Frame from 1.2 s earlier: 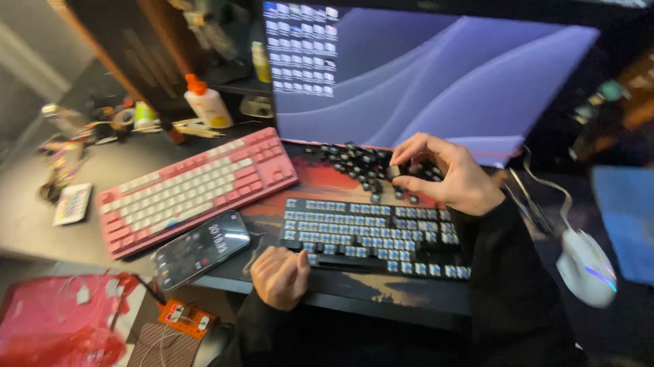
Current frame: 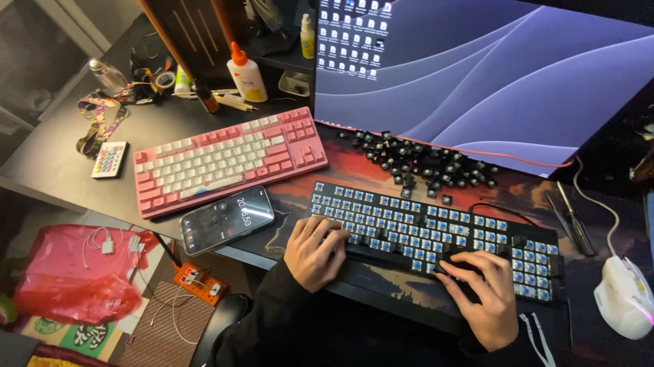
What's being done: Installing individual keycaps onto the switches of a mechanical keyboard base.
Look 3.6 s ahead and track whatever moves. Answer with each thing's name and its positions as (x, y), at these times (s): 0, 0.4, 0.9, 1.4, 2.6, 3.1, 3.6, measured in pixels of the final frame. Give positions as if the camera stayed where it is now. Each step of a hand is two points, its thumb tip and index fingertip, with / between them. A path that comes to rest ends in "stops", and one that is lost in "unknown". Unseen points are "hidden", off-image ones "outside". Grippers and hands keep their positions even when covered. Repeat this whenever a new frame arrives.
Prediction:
black keycap: (440, 269) (445, 273) (441, 273) (429, 267) stops
right hand: (441, 278)/(444, 263) (448, 281)/(452, 269) (439, 278)/(445, 269) (432, 278)/(435, 267) stops

